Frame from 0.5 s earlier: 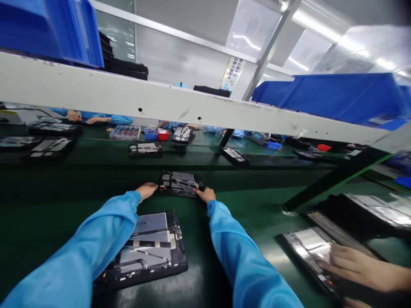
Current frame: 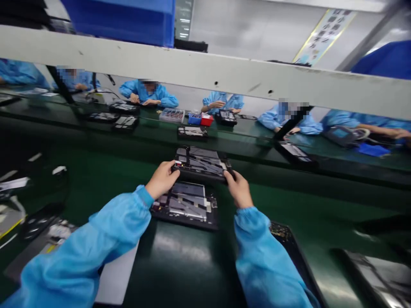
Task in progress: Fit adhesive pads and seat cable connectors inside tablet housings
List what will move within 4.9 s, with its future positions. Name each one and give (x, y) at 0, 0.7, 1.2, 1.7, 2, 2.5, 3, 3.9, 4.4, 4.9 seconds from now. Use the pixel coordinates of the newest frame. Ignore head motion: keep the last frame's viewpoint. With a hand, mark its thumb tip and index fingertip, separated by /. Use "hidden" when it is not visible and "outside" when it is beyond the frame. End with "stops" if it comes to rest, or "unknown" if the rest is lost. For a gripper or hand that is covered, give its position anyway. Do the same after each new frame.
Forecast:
open black tablet housing: (201, 163) (180, 271) (181, 260) stops
white sheet of black adhesive pads: (119, 269) (119, 269) (125, 280) (125, 278) (128, 270) (128, 265) stops
left hand: (180, 172)/(179, 163) (126, 286)/(139, 267) (128, 253)/(130, 236) (130, 251)/(133, 234) (129, 247)/(131, 229) (166, 304)/(169, 304) (166, 298)/(166, 302) (168, 295)/(171, 299) (170, 293)/(172, 297) (171, 293)/(172, 297)
right hand: (225, 172)/(225, 172) (209, 293)/(221, 271) (134, 238)/(134, 239) (134, 239)/(136, 242) (146, 232)/(144, 235) outside (177, 302)/(174, 297) outside/(176, 300) (183, 304)/(176, 295) (184, 306)/(174, 293)

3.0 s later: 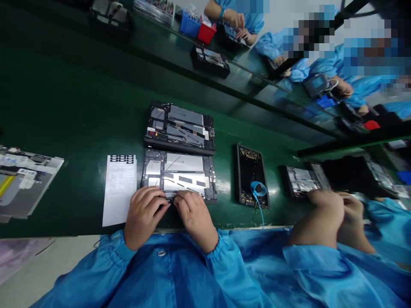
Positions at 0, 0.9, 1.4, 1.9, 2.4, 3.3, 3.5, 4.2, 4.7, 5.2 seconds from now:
white sheet of black adhesive pads: (120, 190) (120, 190) (120, 190) (120, 190) (120, 190) (122, 200) (121, 197) (111, 189) stops
left hand: (167, 203)/(167, 205) (168, 201)/(171, 203) (170, 200)/(171, 202) (170, 200)/(172, 202) (139, 202)/(142, 200) (126, 190)/(126, 171) (122, 189)/(124, 171) (192, 202)/(193, 203) stops
right hand: (176, 204)/(172, 202) (181, 206)/(176, 202) (182, 204)/(176, 200) (182, 205)/(174, 199) (177, 213)/(173, 200) (130, 167)/(131, 170) (169, 168)/(165, 169) (207, 207)/(202, 206) (201, 205)/(194, 201) (203, 206)/(197, 203)

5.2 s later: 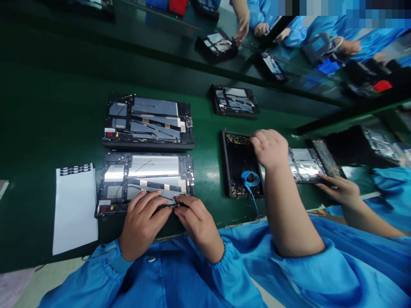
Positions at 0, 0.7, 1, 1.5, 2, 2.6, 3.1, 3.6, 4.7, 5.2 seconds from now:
open black tablet housing: (146, 183) (146, 183) (146, 183) (146, 183) (146, 183) (146, 183) (146, 183) (147, 186) (143, 119) (143, 119)
open black tablet housing: (234, 100) (234, 100) (234, 100) (234, 100) (234, 100) (234, 100) (234, 100) (234, 100) (173, 88) (144, 32)
left hand: (167, 210)/(171, 212) (170, 210)/(172, 211) (170, 210)/(172, 210) (171, 208)/(169, 207) (169, 209)/(171, 210) (157, 208)/(165, 206) (159, 207)/(166, 207) (125, 212)/(110, 181) unknown
right hand: (180, 214)/(173, 211) (182, 212)/(177, 210) (182, 212)/(177, 210) (183, 214)/(177, 210) (182, 219)/(176, 209) (178, 221)/(171, 212) (176, 220)/(170, 209) (179, 214)/(186, 195) (196, 87)/(199, 86) (191, 49)/(192, 49)

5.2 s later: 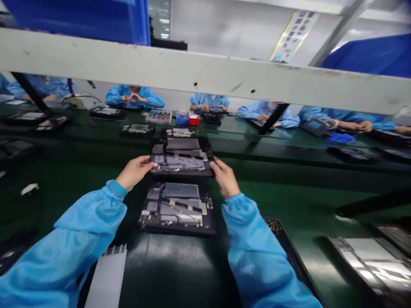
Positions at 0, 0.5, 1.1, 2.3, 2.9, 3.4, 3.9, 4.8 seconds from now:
open black tablet housing: (182, 157) outside (185, 278) stops
white sheet of black adhesive pads: (108, 277) (108, 277) (113, 301) (113, 291) stops
left hand: (160, 162)/(155, 160) outside (122, 277)/(116, 249) outside outside outside outside outside
right hand: (210, 159)/(210, 156) outside/(239, 307) (126, 264)/(124, 265) outside outside outside outside outside

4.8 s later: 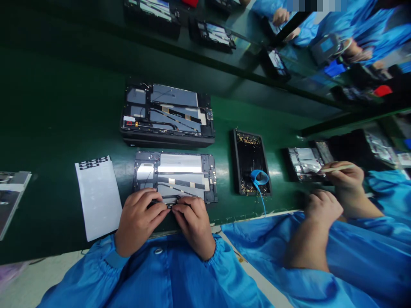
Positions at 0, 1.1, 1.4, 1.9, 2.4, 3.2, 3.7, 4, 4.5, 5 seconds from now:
left hand: (165, 207)/(165, 209) (105, 204)/(109, 198) (97, 190)/(82, 174) (96, 189)/(80, 168) (180, 221)/(187, 217) (198, 203)/(199, 204) (201, 202)/(200, 204) (200, 201)/(200, 204) (200, 202)/(201, 202) (165, 208)/(167, 201)
right hand: (176, 210)/(173, 208) (172, 218)/(165, 209) (104, 183)/(101, 182) (103, 168)/(101, 172) (213, 211)/(209, 209) (203, 206)/(199, 202) (208, 205)/(205, 202) (208, 205)/(205, 202) (207, 213)/(205, 203) (201, 215)/(199, 202)

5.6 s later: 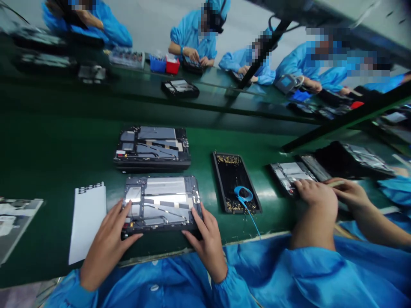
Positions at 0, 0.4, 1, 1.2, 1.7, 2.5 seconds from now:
open black tablet housing: (161, 204) (155, 161) (151, 147) stops
white sheet of black adhesive pads: (88, 221) (88, 221) (88, 221) (99, 235) (108, 236) (101, 222)
left hand: (137, 232)/(129, 204) (126, 191)/(112, 159) (86, 216)/(91, 208) (92, 242)/(96, 228) (103, 240)/(104, 230) (104, 237)/(95, 217)
right hand: (188, 232)/(193, 211) (183, 191)/(193, 170) (175, 201)/(176, 193) (141, 224)/(137, 223) (94, 206)/(93, 209) (124, 208)/(127, 215)

